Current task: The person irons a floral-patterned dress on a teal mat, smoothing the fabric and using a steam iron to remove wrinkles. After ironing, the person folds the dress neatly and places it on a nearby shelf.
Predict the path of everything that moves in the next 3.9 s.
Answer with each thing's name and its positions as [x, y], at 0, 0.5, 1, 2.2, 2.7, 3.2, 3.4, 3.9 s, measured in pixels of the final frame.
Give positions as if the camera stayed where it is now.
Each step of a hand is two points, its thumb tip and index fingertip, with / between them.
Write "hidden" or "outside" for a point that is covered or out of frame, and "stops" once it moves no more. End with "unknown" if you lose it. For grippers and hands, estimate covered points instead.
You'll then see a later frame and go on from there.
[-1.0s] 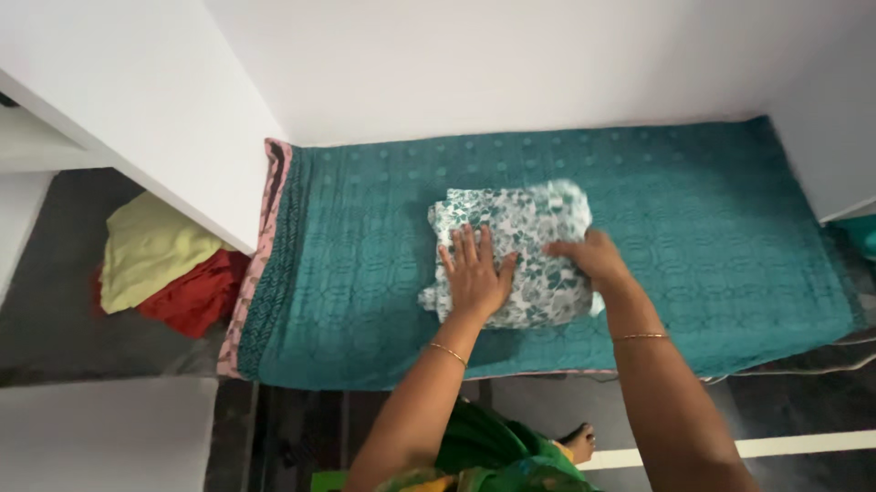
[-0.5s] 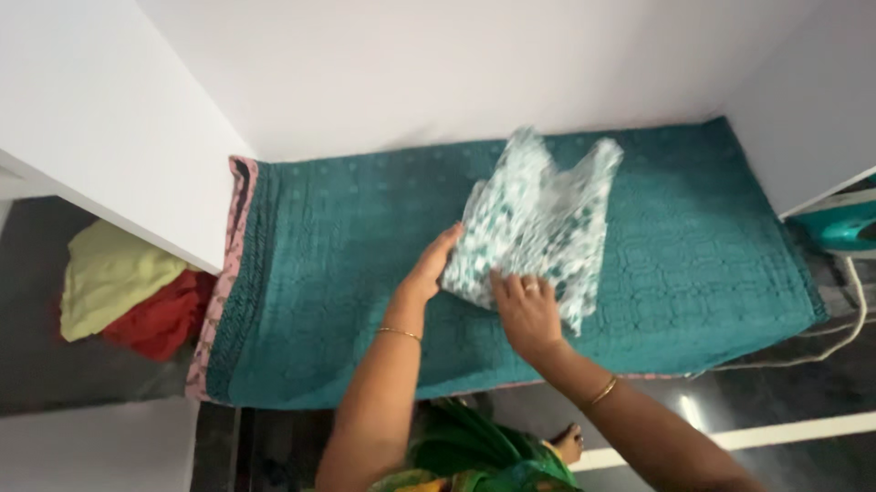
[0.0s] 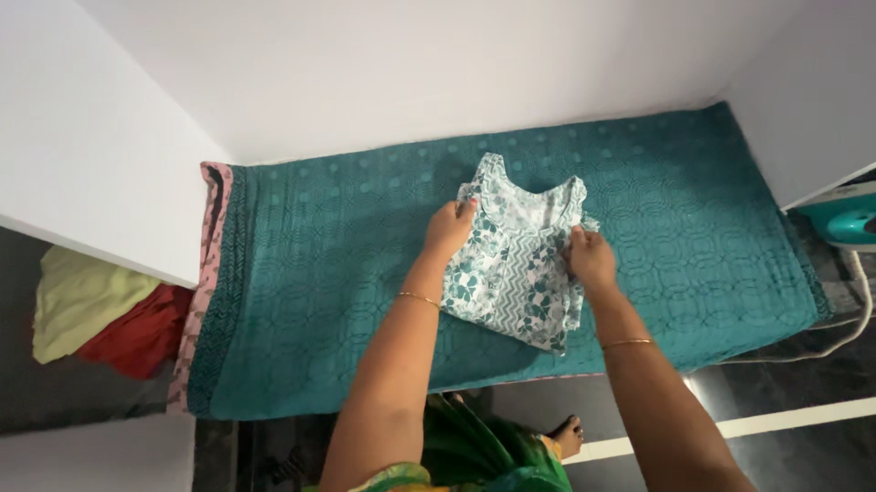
white and teal floral dress: [517, 262] [517, 256] [590, 246] outside outside outside outside outside
left hand: [475, 202]/[464, 208] [467, 213]/[438, 214] [536, 212]/[544, 212] outside outside outside outside outside
right hand: [574, 229]/[577, 239] [574, 244]/[603, 247] [632, 239]/[628, 250] outside outside outside outside outside

